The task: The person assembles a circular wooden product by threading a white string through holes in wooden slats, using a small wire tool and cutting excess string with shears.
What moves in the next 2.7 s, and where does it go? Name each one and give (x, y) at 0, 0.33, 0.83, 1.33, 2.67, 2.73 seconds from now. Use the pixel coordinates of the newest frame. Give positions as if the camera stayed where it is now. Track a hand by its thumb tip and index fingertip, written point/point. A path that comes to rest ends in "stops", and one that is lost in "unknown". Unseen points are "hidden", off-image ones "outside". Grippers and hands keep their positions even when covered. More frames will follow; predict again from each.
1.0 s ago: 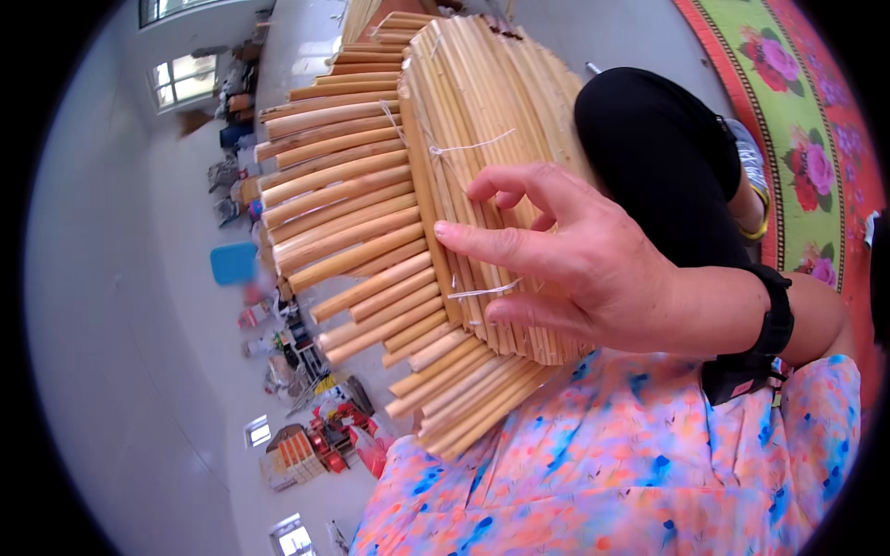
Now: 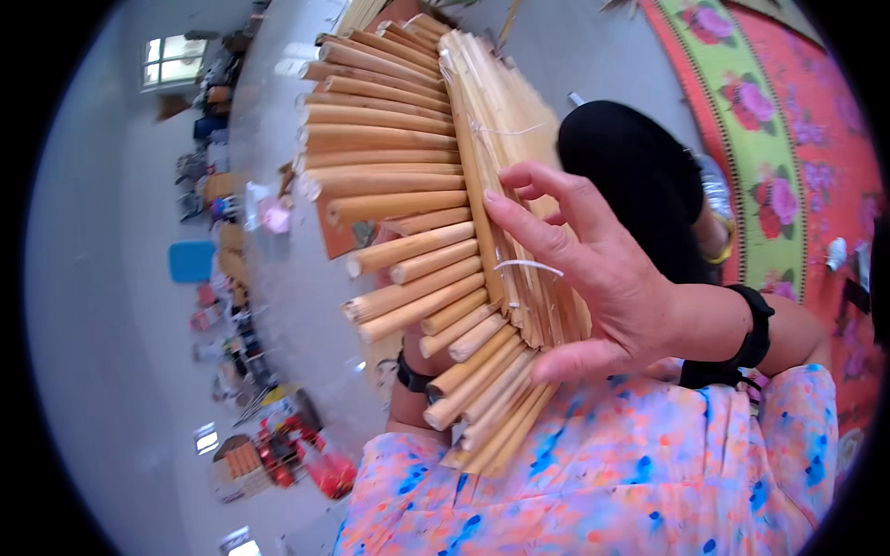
round panel of wooden slats: (452, 229) (568, 259) (569, 232) (583, 224) (408, 342) (408, 342)
white string: (528, 265) (566, 257) (592, 265) (579, 232) (416, 308) (421, 296)
left hand: (413, 236)/(425, 274) (484, 199)/(486, 255) (537, 230)/(555, 234) (538, 229)/(533, 218) (356, 299)/(369, 315) (361, 287)/(374, 304)
right hand: (528, 374)/(493, 201) (643, 459)/(607, 244) (640, 420)/(672, 247) (684, 424)/(713, 267) (536, 375)/(491, 356) (547, 367)/(502, 357)

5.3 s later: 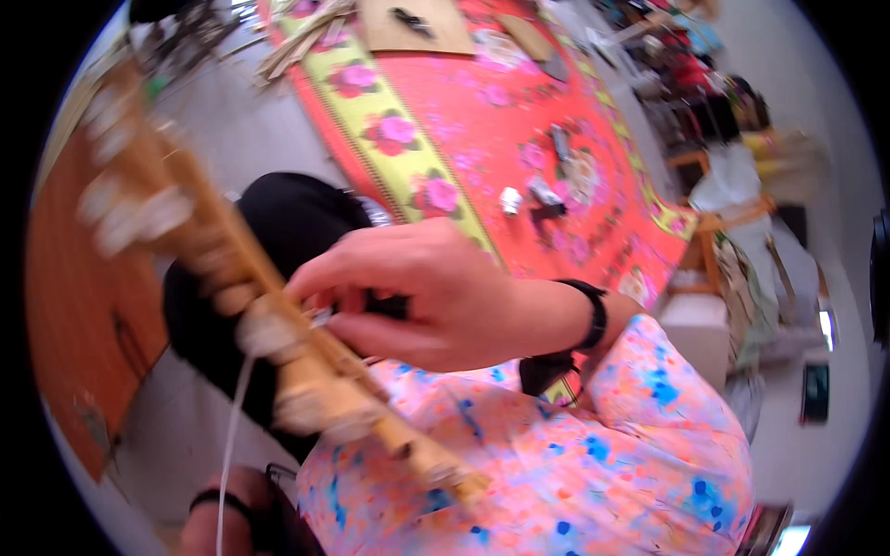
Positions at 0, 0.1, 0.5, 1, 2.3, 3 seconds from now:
round panel of wooden slats: (264, 299) (268, 287) (315, 224) (316, 226) (289, 247) (228, 345)
white string: hidden (231, 432) (265, 331) (283, 336) (268, 340) hidden
thin metal needle: hidden hidden (279, 345) (277, 335) (274, 342) (337, 372)
right hand: (333, 322)/(303, 297) (349, 336)/(299, 276) (452, 354)/(385, 276) (464, 359)/(394, 290) (434, 362)/(356, 298) (381, 419)/(276, 336)

